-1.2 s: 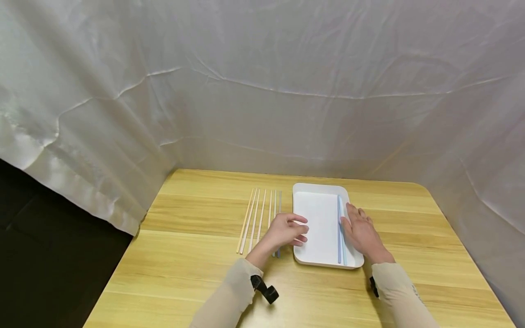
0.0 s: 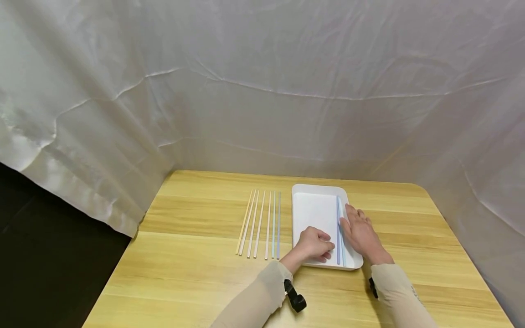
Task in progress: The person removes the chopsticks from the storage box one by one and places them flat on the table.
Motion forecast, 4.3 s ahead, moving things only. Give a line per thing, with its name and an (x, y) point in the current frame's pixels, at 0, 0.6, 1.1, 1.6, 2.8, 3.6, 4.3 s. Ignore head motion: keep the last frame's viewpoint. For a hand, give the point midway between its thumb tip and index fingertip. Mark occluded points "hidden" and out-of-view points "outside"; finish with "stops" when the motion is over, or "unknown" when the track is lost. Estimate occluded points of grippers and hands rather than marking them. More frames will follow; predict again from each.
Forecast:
periwinkle blue chopstick: (338, 230) (338, 230) (338, 230) (337, 230) (334, 228) (330, 227) (325, 220)
left hand: (334, 243) (338, 244) (340, 245) (337, 245) (334, 243) (332, 244) (327, 235)

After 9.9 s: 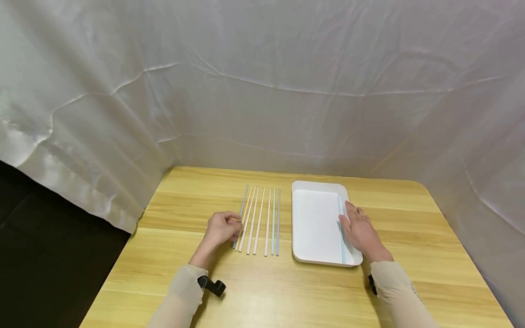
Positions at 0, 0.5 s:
left hand: (244, 223) (271, 216)

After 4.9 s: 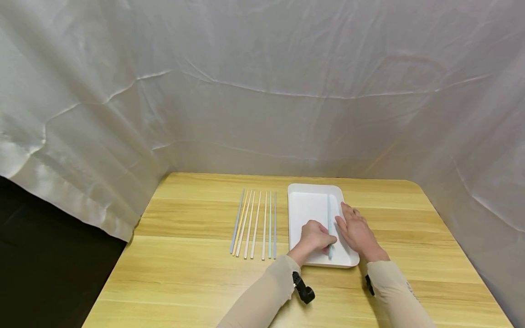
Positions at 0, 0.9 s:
pale cyan chopstick: (330, 226) (314, 211)
left hand: (333, 240) (316, 225)

